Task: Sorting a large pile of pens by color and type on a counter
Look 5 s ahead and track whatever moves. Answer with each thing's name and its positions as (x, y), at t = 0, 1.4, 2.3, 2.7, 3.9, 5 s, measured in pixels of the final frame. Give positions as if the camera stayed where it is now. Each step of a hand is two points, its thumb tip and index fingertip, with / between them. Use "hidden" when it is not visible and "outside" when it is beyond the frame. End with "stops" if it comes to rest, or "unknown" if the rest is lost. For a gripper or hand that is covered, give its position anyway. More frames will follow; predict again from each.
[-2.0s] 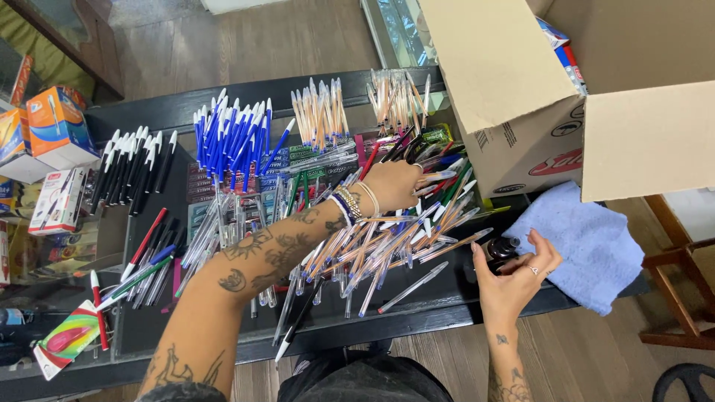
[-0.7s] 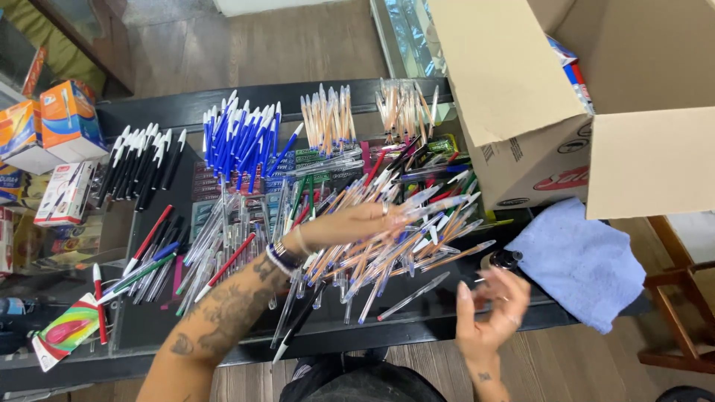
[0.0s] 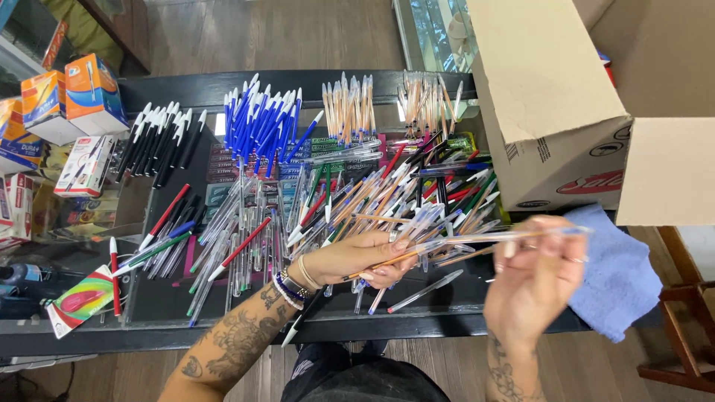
bunch of orange pens: (400, 240) (411, 239) (339, 98) (345, 101) hidden hidden
orange pen with clear cap: (508, 236) (431, 221) (438, 141) (433, 103) hidden hidden
bunch of orange pens: hidden hidden hidden hidden (371, 186) (362, 158)
left hand: (409, 248)/(398, 274) (424, 256)/(429, 239) (356, 106)/(345, 110) (347, 109)/(334, 110) (369, 195)/(351, 198) (369, 165)/(380, 171)
right hand: (550, 238)/(542, 231) (432, 227)/(441, 212) (439, 161)/(441, 129) (428, 105)/(429, 86) (436, 299)/(433, 280) (385, 209)/(379, 217)

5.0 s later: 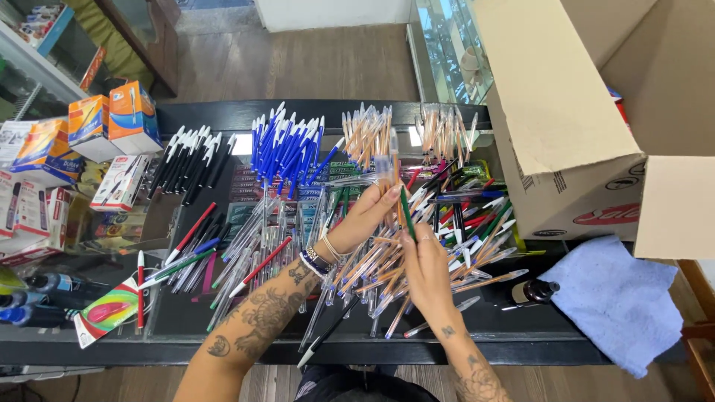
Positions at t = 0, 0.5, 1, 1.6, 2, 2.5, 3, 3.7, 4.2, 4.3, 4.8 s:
bunch of orange pens: (387, 184) (399, 198) (365, 136) (370, 123) hidden hidden hidden hidden hidden hidden hidden
green pen with white cap: (408, 214) (473, 193) (578, 257) (491, 273) (489, 261) (472, 245) (500, 277) (488, 319) (468, 336) (470, 342) (464, 318)
orange pen with clear cap: hidden (427, 189) (518, 247) (472, 263) (466, 280) (441, 253) (418, 172) (445, 137) hidden hidden hidden
left hand: (393, 191)/(403, 196) (406, 203)/(412, 223) (370, 157)/(367, 121) (374, 137)/(362, 119) (405, 147)/(398, 127) (436, 287)/(434, 285) (418, 201)/(420, 194) (444, 154)/(448, 152) (367, 239)/(369, 235) (361, 244)/(363, 243) (340, 252)/(339, 247)
right hand: (410, 234)/(403, 242) (431, 202)/(437, 188) (526, 239)/(514, 234) (469, 268)/(461, 262) (465, 258)/(458, 252) (447, 237)/(436, 231) (504, 306)/(505, 296) (495, 337)/(494, 330) (502, 345)/(475, 321) (504, 345)/(479, 328) (484, 328)/(472, 312)

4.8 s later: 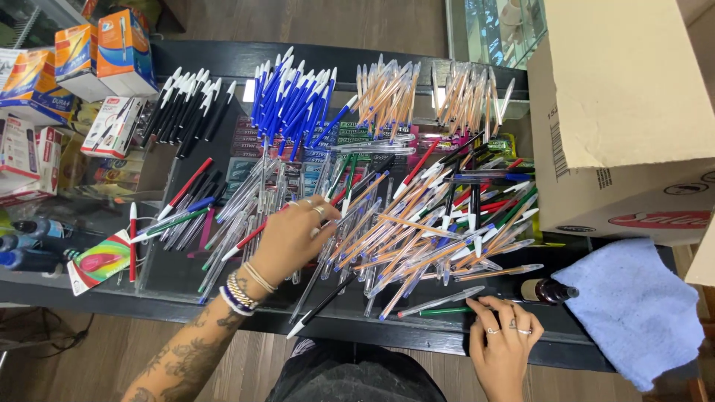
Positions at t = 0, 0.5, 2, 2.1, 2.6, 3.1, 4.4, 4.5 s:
bunch of orange pens: hidden hidden (357, 223) (354, 217) (335, 180) (403, 219) (390, 196) (376, 213)
left hand: (335, 225)/(335, 220) (350, 217)/(334, 214) (353, 230)/(342, 239) (352, 224)/(343, 234) (353, 195)/(356, 194) (401, 230)/(402, 209) (386, 214)/(375, 214) (377, 235)/(356, 228)

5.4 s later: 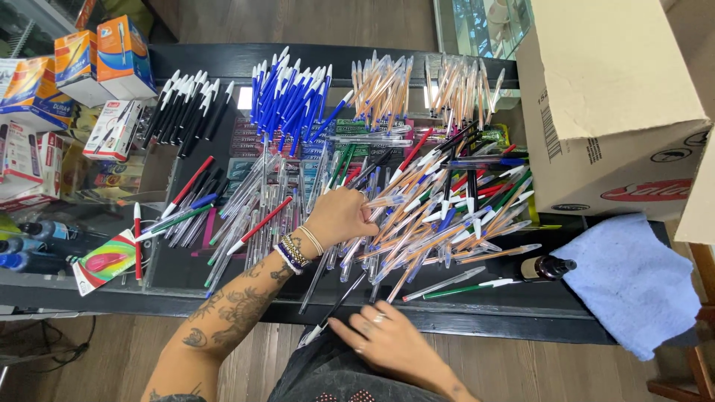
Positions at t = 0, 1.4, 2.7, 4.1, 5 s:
bunch of orange pens: (380, 205) (293, 192) (76, 202) (372, 78) hidden
black pen with white cap: (334, 310) (359, 236) (152, 103) hidden hidden
left hand: (370, 226)/(361, 226) (309, 183)/(316, 189) (63, 187)/(81, 192) (387, 84)/(367, 79) (351, 186)/(344, 189)
right hand: (353, 329)/(331, 319) (354, 244)/(353, 239) (178, 141)/(162, 153) (487, 310)/(520, 300) (456, 304)/(475, 299)

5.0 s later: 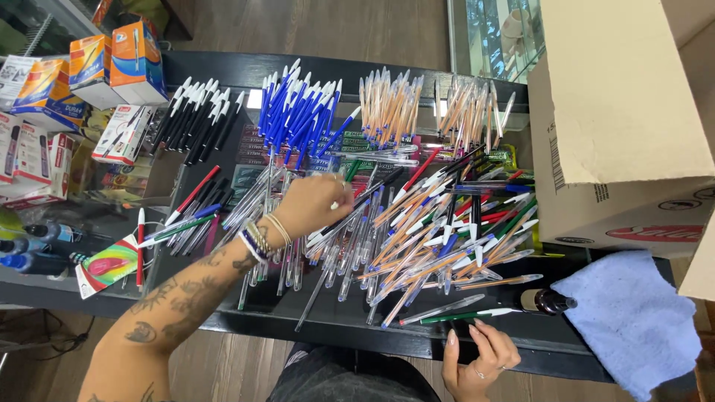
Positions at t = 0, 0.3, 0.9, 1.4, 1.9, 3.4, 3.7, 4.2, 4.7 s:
black pen with white cap: (349, 210) (349, 209) (269, 162) (170, 101) hidden hidden hidden hidden hidden
bunch of orange pens: hidden hidden hidden hidden hidden (428, 184) (425, 182) (401, 178) (437, 168)
left hand: (353, 205)/(346, 207) (352, 224)/(332, 221) (277, 174)/(287, 168) (179, 134)/(192, 107) (262, 133)/(288, 122) (431, 205)/(409, 202) (420, 197)/(396, 202) (407, 196)/(411, 197) (438, 191)/(449, 194)
right hand: (452, 332)/(472, 329) (454, 331)/(471, 327) (455, 329)/(472, 324) (464, 322)/(481, 320) (452, 324)/(466, 321) (452, 326)/(461, 320) (453, 326)/(459, 319) (455, 325)/(462, 320) (440, 298)/(466, 302)

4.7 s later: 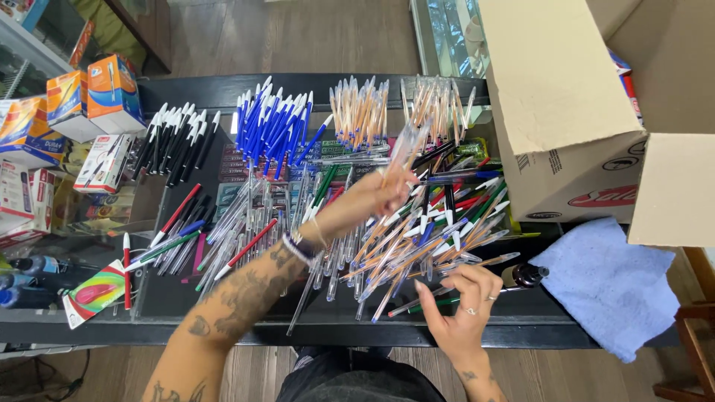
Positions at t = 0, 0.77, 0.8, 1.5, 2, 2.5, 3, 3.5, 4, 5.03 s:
bunch of orange pens: (402, 162) (413, 104) (413, 104) hidden hidden hidden hidden hidden hidden hidden
bunch of black pens with white caps: (433, 154) (433, 154) (433, 154) (438, 151) (430, 141) (415, 171) (433, 188) (399, 228) (411, 265) (355, 246)
black pen with white cap: hidden hidden hidden (450, 204) (450, 204) (450, 204) (450, 204) (453, 191) (459, 182) (384, 224)
left hand: (406, 183)/(417, 185) (421, 110)/(404, 120) (423, 111)/(404, 121) (422, 159)/(408, 149) (433, 158)/(418, 149) (413, 181)/(416, 181) (433, 202)/(412, 199) (405, 235)/(407, 249) (428, 277)/(428, 274) (369, 229)/(372, 235)
right hand: (419, 284)/(444, 285) (449, 308)/(463, 304) (449, 309)/(463, 305) (447, 308)/(457, 304) (447, 308)/(456, 302) (444, 308)/(452, 304) (446, 306)/(453, 302) (443, 197)/(466, 197) (451, 182)/(468, 201) (374, 232)/(377, 230)

